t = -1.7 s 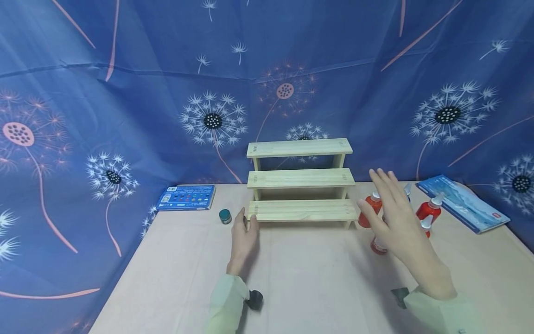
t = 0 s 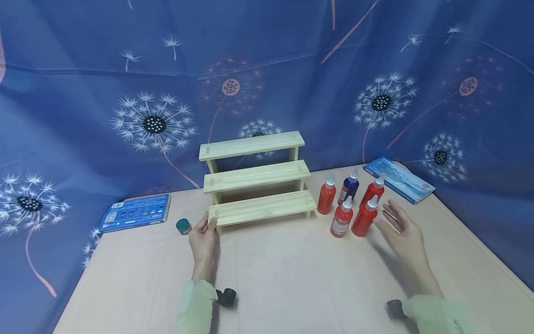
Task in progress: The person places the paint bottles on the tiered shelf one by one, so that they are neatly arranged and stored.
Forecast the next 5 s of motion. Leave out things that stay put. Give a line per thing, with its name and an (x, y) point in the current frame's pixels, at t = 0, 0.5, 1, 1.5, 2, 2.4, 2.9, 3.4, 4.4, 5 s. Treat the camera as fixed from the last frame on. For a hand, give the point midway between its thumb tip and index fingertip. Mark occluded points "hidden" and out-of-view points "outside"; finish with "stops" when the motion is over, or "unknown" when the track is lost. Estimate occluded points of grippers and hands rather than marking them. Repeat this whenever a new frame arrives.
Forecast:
red paint bottle: (365, 218) (364, 219) (365, 220) (370, 222) (361, 228) (343, 232) (325, 224) (311, 210) (290, 177) (284, 162)
right hand: (390, 208) (375, 211) (372, 211) (379, 209) (369, 216) (350, 219) (331, 214) (316, 201) (293, 169) (287, 154)

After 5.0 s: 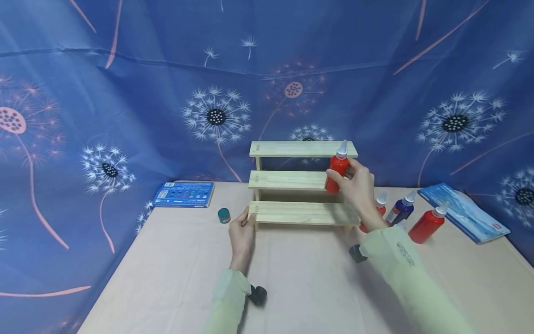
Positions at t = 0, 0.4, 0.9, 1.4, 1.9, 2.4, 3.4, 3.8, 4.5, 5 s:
right hand: (339, 164) (338, 158) (335, 158) (336, 159) (350, 151) (380, 163) (416, 214) (410, 229) (397, 238) (393, 238)

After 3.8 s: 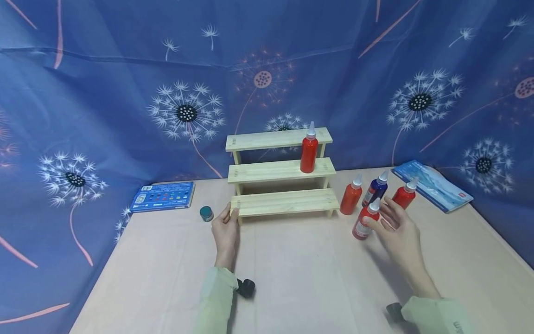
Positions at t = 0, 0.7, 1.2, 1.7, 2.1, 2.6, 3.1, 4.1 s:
red paint bottle with label: (366, 222) (366, 222) (366, 222) (353, 215) (339, 204) (318, 191) (300, 177) (280, 158)
right hand: (384, 206) (374, 216) (371, 216) (357, 208) (342, 198) (321, 186) (302, 172) (281, 154)

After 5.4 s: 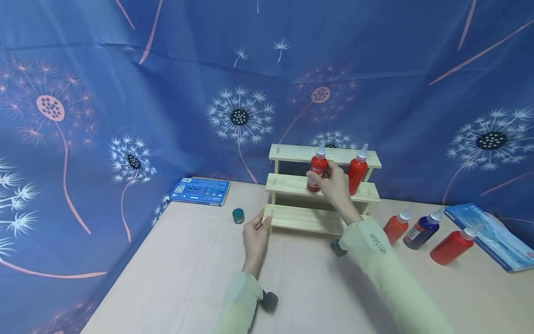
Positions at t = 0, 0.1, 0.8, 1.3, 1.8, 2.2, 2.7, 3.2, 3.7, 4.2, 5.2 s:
red paint bottle: (453, 247) (453, 247) (453, 247) (453, 247) (453, 247) (453, 247) (453, 247) (453, 247) (453, 246) (453, 248) (436, 249)
right hand: (319, 166) (320, 164) (341, 185) (366, 212) (390, 234) (412, 244) (444, 251) (471, 259) (476, 247) (462, 243) (442, 245)

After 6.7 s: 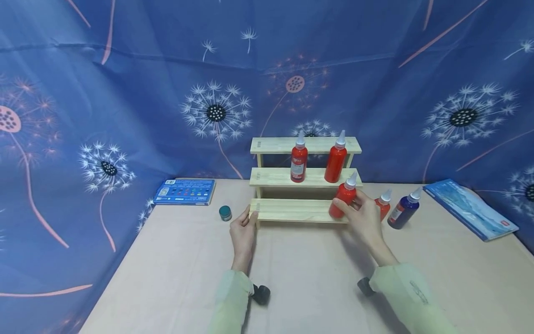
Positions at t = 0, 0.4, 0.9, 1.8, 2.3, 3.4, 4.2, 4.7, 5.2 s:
dark blue paint bottle: (404, 211) (404, 211) (404, 211) (404, 211) (404, 211) (405, 211) (408, 214) (413, 218) (399, 225)
right hand: (347, 195) (341, 194) (341, 194) (385, 183) (430, 185) (420, 205) (413, 209) (418, 211) (403, 220)

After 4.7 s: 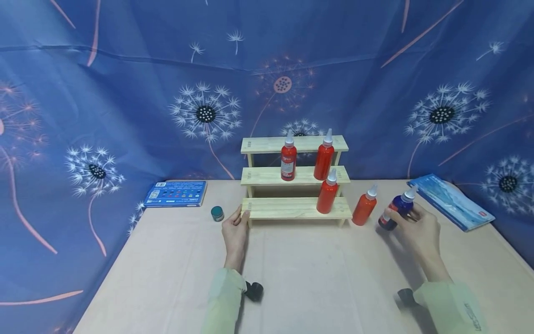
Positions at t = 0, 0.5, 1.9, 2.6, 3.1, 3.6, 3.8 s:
dark blue paint bottle: (397, 211) (384, 218) (310, 207) (301, 197) stops
right hand: (402, 205) (388, 213) (311, 204) (302, 193) (301, 192) (304, 183) (308, 177)

